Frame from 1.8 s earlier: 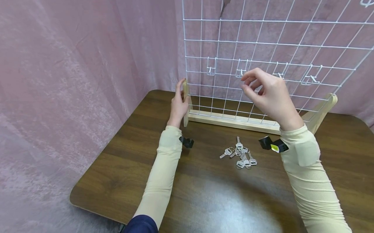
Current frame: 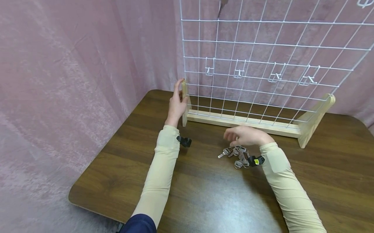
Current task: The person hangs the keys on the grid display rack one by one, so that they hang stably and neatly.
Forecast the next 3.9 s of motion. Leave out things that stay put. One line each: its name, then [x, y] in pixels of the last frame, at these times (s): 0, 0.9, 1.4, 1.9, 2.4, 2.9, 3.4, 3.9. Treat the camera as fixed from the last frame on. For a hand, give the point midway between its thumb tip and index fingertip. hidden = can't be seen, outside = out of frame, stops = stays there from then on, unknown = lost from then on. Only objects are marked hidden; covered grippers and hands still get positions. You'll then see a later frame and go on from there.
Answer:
silver key with ring: [224, 153] [224, 153] [226, 154] [227, 154] [232, 144] [233, 131] [233, 122] hidden
right hand: [226, 142] [229, 148] [229, 149] [230, 147] [229, 136] [231, 127] [232, 116] unknown

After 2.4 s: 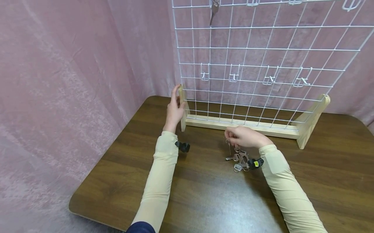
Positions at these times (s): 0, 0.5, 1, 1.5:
silver key with ring: [229, 146] [229, 134] [229, 125] hidden
right hand: [227, 139] [228, 130] [228, 120] unknown

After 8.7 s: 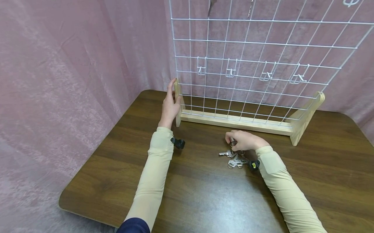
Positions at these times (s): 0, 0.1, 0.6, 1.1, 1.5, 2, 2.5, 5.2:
silver key with ring: [233, 142] [233, 141] [237, 144] [244, 134] [249, 127] [252, 119] [252, 118] [298, 0]
right hand: [230, 145] [230, 145] [235, 142] [242, 133] [246, 124] [251, 111] [252, 107] unknown

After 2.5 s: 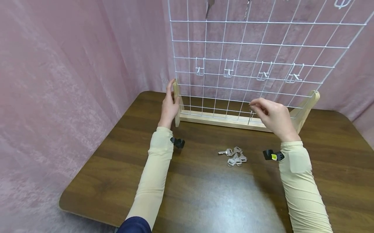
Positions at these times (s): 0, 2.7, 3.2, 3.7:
silver key with ring: [250, 117] [292, 3] stops

